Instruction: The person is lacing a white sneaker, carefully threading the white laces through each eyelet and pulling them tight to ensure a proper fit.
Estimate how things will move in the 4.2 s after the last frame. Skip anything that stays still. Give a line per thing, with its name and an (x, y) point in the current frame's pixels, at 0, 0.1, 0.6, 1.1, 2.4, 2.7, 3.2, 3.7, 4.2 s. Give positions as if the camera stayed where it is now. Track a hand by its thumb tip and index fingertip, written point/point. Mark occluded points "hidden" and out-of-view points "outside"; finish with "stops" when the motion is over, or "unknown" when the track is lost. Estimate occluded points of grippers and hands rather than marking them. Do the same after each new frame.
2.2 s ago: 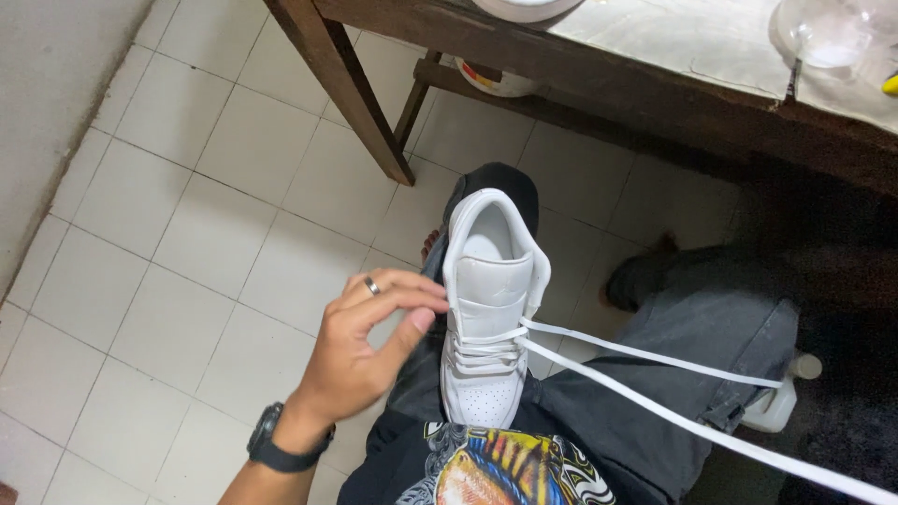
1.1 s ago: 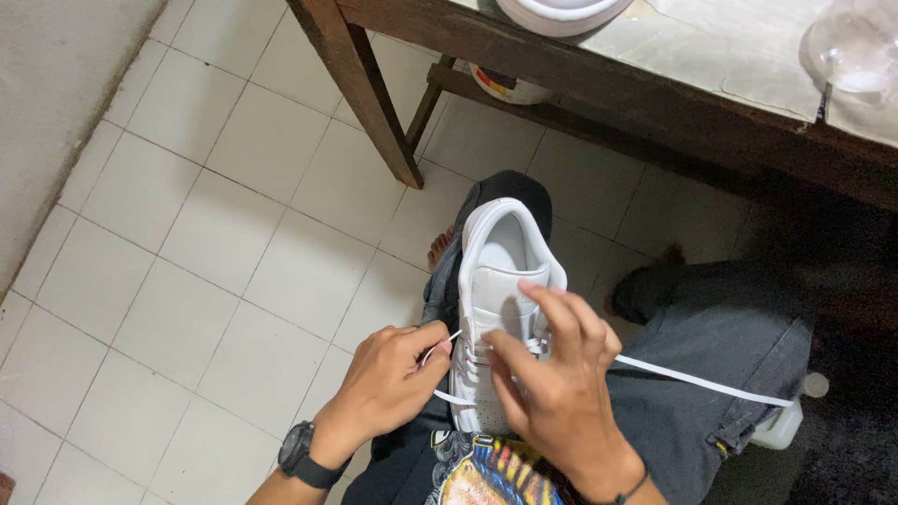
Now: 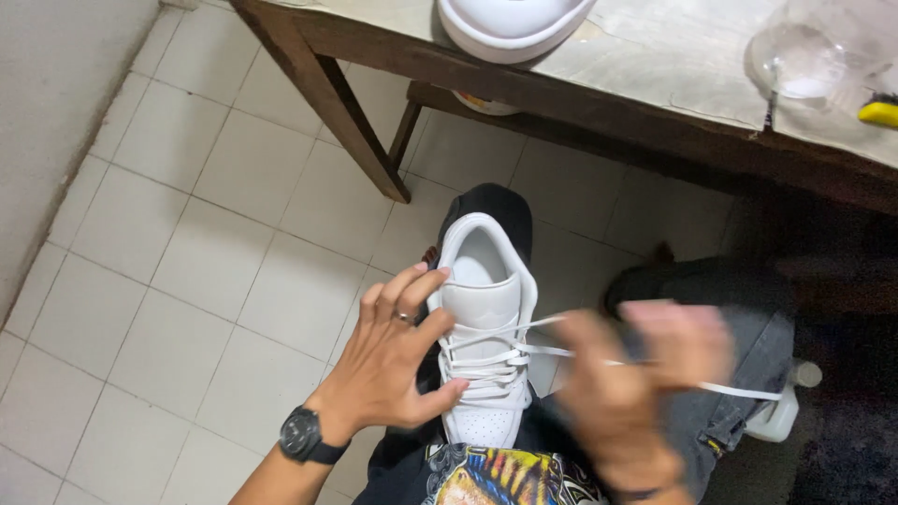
white shoelace: (508, 351) (519, 346) (526, 347) (527, 353) (503, 357) (504, 362) (519, 353) (521, 356) (528, 363)
left hand: (466, 385)/(449, 331) (465, 401)/(451, 339) (466, 386)/(457, 384) (471, 397)/(481, 364) (475, 396)/(459, 400) (455, 406)/(438, 412) (446, 381)/(432, 388) (448, 361)/(455, 349) (488, 338)/(479, 313)
right hand: (583, 324)/(585, 329) (740, 293)/(743, 314) (735, 325)/(720, 321) (721, 325)/(712, 323) (514, 378)/(520, 372) (549, 369)/(549, 353) (608, 363)/(618, 373) (702, 361)/(706, 377) (732, 394)/(736, 412)

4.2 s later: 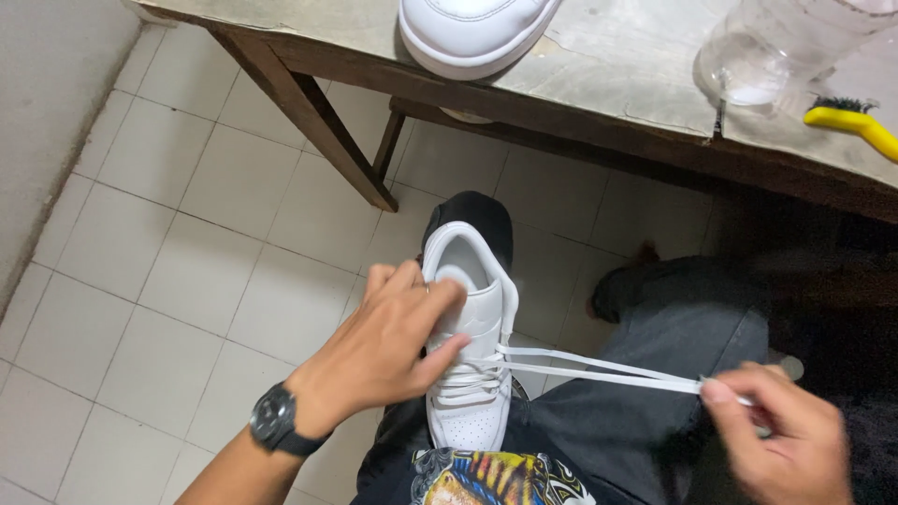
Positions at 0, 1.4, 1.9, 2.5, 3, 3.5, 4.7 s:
white sneaker: (470, 337) (466, 331) (439, 231) (478, 256) (474, 257) (482, 259) (492, 270)
white shoelace: (508, 365) hidden hidden (488, 300) (475, 288) (488, 291) (510, 302)
left hand: (463, 342)/(453, 318) (437, 297)/(428, 314) (391, 275)/(399, 237) (433, 328)/(443, 272) (440, 306)/(441, 257) (459, 307)/(457, 252) (487, 318)/(476, 277)

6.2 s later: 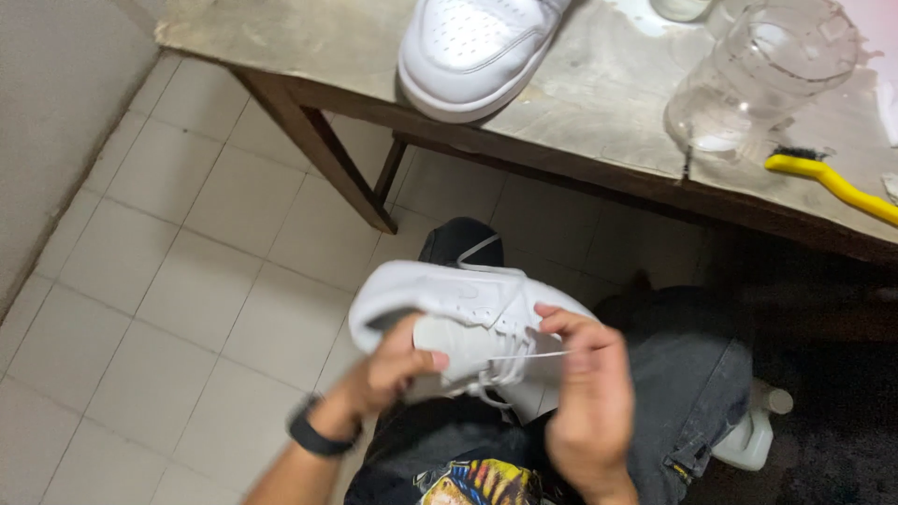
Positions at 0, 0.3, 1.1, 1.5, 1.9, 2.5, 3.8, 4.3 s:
white sneaker: (470, 325) (450, 372) (449, 375) (443, 379) (451, 374) (453, 375) (456, 369) (454, 367)
white shoelace: (505, 358) (448, 380) (479, 389) (444, 404) (452, 402) (461, 398) (466, 391) (465, 389)
left hand: (441, 360)/(464, 327) (419, 313)/(417, 311) (456, 358)/(448, 355) (459, 350)/(442, 353) (428, 394)/(463, 334) (448, 354)/(422, 356) (469, 371)/(467, 363) (471, 376)/(471, 361)
right hand: (578, 348)/(563, 346) (533, 356)/(531, 348) (659, 369)/(673, 356) (465, 393)/(476, 383) (484, 390)/(488, 386) (508, 390)/(528, 417) (499, 372)/(497, 369) (491, 374)/(500, 358)

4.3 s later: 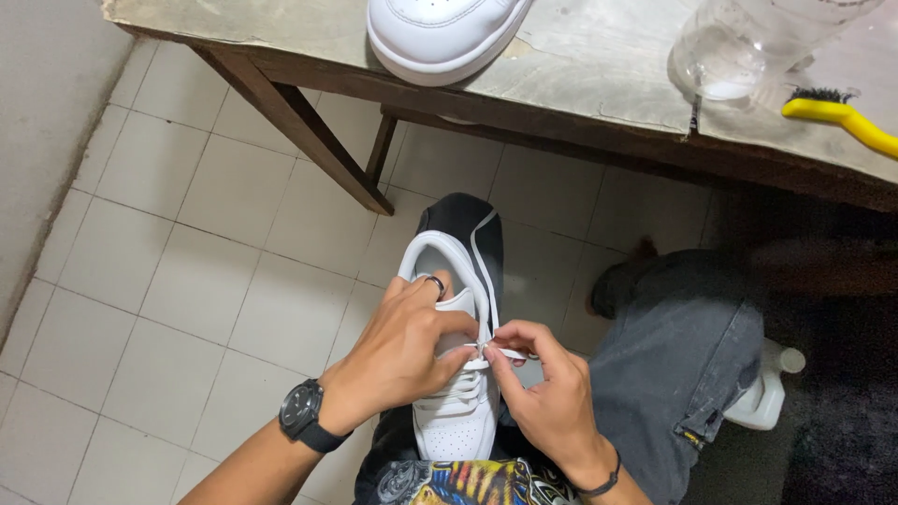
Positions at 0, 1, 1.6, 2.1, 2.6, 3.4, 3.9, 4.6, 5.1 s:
white shoelace: (466, 370) (442, 386) (466, 376) (452, 370) hidden (460, 375) (472, 373) (490, 370) (473, 377)
left hand: (472, 356)/(471, 340) (470, 326)/(453, 334) (475, 336)/(458, 340) (163, 432)/(144, 440) unknown
right hand: (492, 353)/(500, 337) (449, 371)/(467, 347) (501, 374)/(507, 377) (510, 360)/(519, 362) (477, 374)/(505, 323) (493, 363)/(502, 396) unknown

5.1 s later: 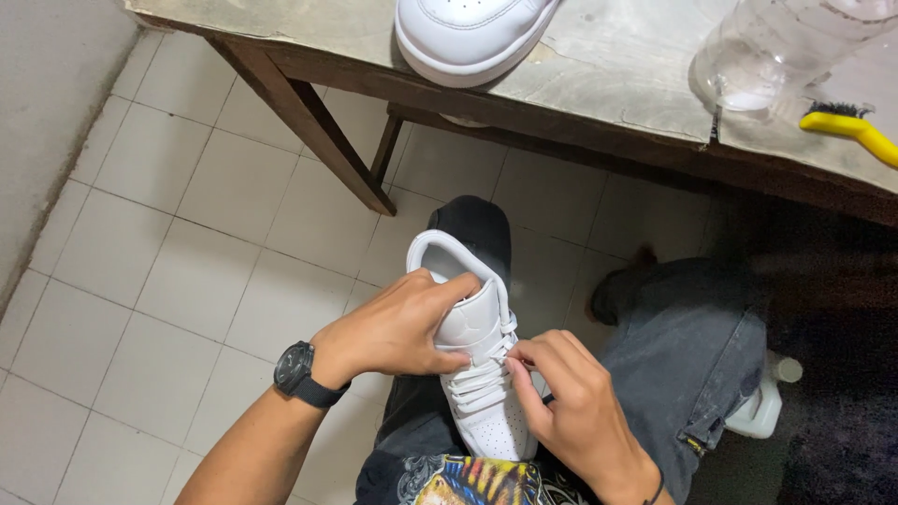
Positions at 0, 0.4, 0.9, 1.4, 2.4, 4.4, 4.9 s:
white sneaker: (476, 348) (472, 346) (468, 345) (469, 344) (484, 269) (486, 344) (485, 341)
white shoelace: (485, 376) (476, 377) (464, 379) (491, 357) hidden (532, 333) (531, 341)
left hand: (458, 360)/(460, 315) (459, 360)/(462, 314) (466, 326)/(463, 319) (471, 323)/(436, 313) (429, 268)/(439, 265) (505, 311)/(506, 309) (510, 370)/(521, 308)
right hand: (513, 363)/(513, 362) (494, 360)/(492, 357) (482, 367)/(480, 362) (438, 446)/(428, 443) unknown

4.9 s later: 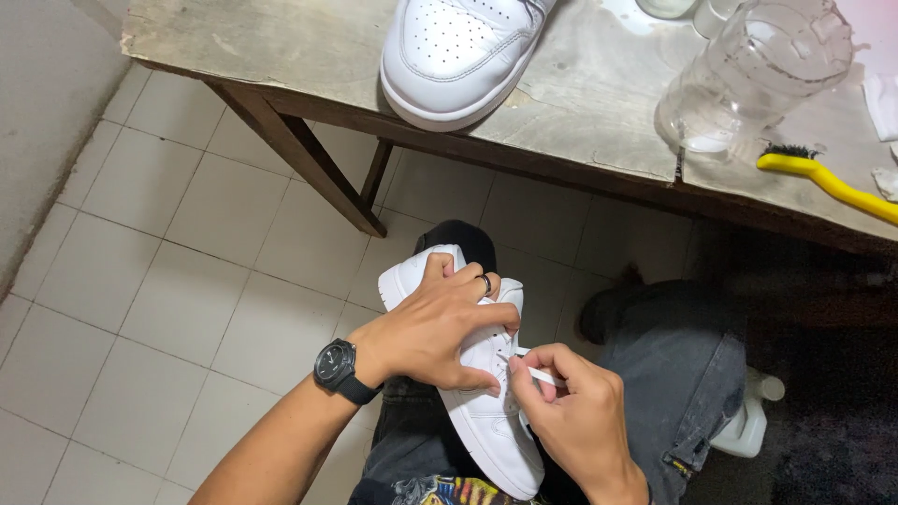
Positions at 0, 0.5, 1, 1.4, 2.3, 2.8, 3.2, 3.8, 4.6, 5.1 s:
white sneaker: (471, 368) (468, 370) (460, 377) (464, 375) (457, 382) (455, 387) stops
white shoelace: (516, 368) (514, 370) (480, 394) (471, 401) (472, 376) (479, 367) (475, 367) (457, 389) (456, 392) (441, 411)
left hand: (497, 396)/(506, 334) (487, 372)/(496, 339) (451, 373)/(456, 352) (414, 366)/(410, 349) (421, 415)/(428, 371) (447, 326)/(433, 342) (438, 324)/(401, 343) (447, 343)/(450, 336) (468, 346)/(468, 341) (462, 332)/(461, 343)
right hand: (516, 364)/(524, 376) (492, 363)/(513, 374) (471, 367)/(468, 361) (639, 301)/(641, 304) (635, 331)/(635, 334) (686, 311)/(681, 317) (732, 298)/(726, 343) (485, 352)/(486, 346) (487, 350)/(489, 347) (452, 390)/(465, 370)

